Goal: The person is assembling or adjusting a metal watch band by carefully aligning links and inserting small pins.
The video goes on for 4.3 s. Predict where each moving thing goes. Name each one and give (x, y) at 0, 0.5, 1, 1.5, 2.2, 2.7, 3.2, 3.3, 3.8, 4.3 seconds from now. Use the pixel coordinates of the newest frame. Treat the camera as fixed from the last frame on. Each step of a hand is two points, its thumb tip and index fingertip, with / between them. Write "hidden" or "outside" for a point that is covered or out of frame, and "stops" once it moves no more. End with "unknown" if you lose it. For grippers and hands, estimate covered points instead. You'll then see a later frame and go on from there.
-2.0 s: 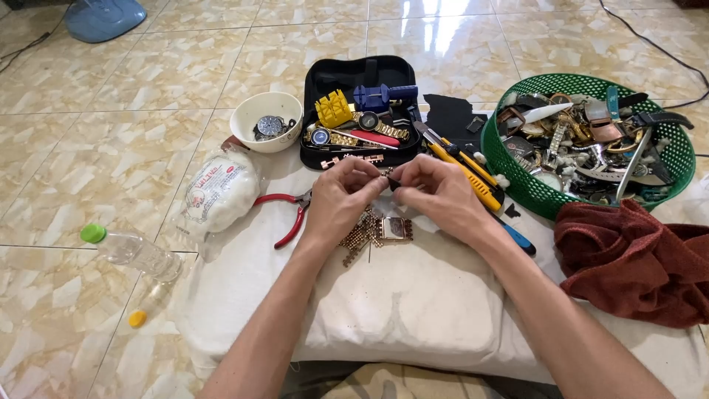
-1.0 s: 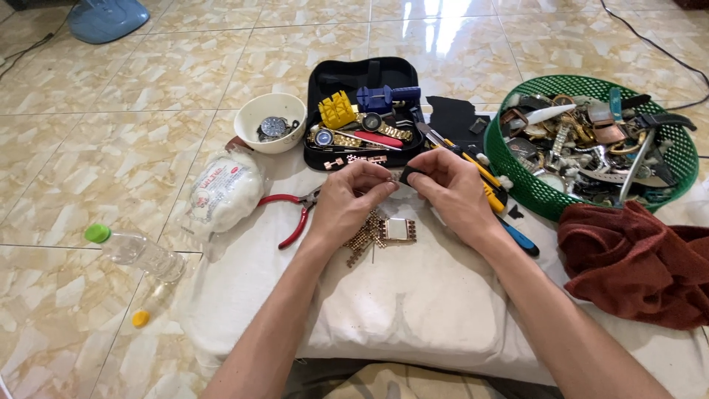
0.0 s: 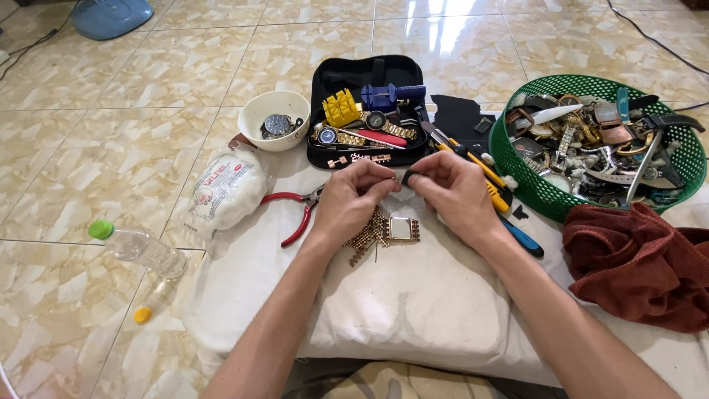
right hand: (414, 183)/(411, 170) (420, 176)/(423, 164) (421, 174)/(424, 162) (419, 178)/(417, 166) (419, 180)/(416, 170) stops

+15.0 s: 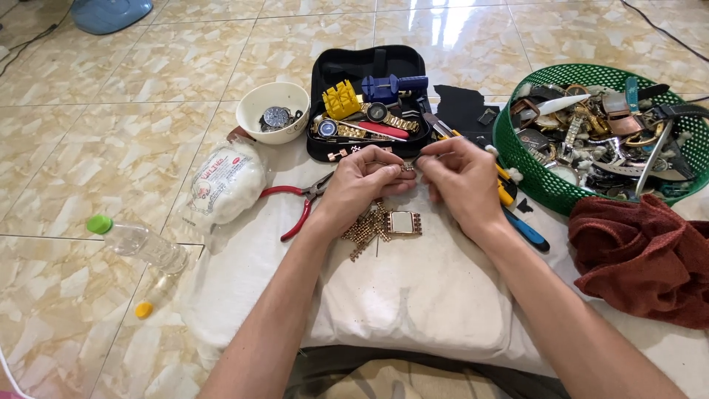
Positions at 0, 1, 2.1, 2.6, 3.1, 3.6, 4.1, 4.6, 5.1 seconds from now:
right hand: (426, 166)/(421, 152) (423, 165)/(439, 169) (426, 164)/(436, 161) (426, 164)/(437, 162) (415, 170)/(427, 167) (419, 164)/(432, 162) (422, 167)/(435, 166) (415, 170)/(430, 169) (423, 163)/(436, 163)

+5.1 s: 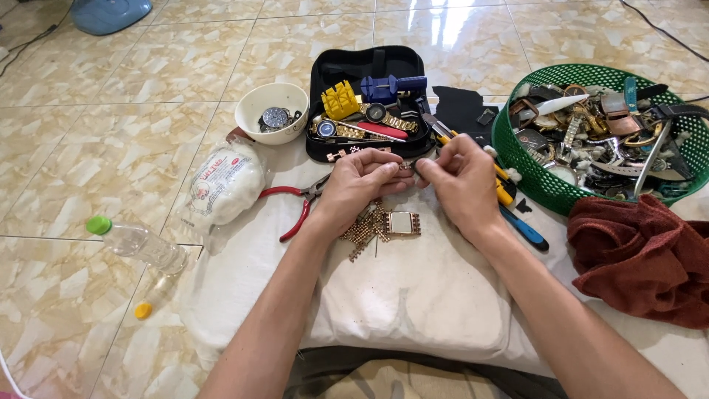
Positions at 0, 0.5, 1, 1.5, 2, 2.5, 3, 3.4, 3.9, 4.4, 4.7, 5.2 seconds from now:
right hand: (423, 162)/(436, 163) (418, 172)/(427, 168) (427, 164)/(425, 152) (423, 166)/(424, 152) (420, 167)/(418, 155) (423, 165)/(425, 154) (417, 170)/(418, 161) (417, 169)/(417, 159) (418, 166)/(418, 156) (423, 164)/(424, 155) (416, 173)/(416, 165) (415, 172)/(417, 165)

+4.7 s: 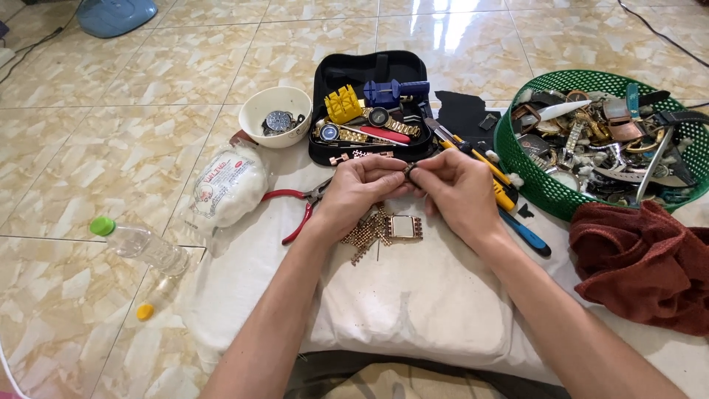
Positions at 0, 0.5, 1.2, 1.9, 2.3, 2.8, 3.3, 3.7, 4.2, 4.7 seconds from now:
small black sandpaper piece: (410, 171) (410, 171) (411, 171) (416, 166) (413, 169) (416, 167) (427, 161) (418, 168) stops
left hand: (399, 176)/(403, 163) (399, 175)/(403, 162) (401, 176)/(404, 163) (401, 175)/(402, 157) (400, 177)/(400, 160) (403, 178)/(402, 161) (400, 174)/(403, 162) (397, 167)/(398, 156) (394, 161)/(396, 157) (413, 194)/(405, 156)
right hand: (417, 176)/(417, 168) (417, 175)/(418, 168) (419, 174)/(440, 169) (423, 166)/(445, 178) (424, 167)/(445, 179) (426, 163)/(446, 176) (430, 157)/(445, 156) (420, 169)/(433, 160) stops

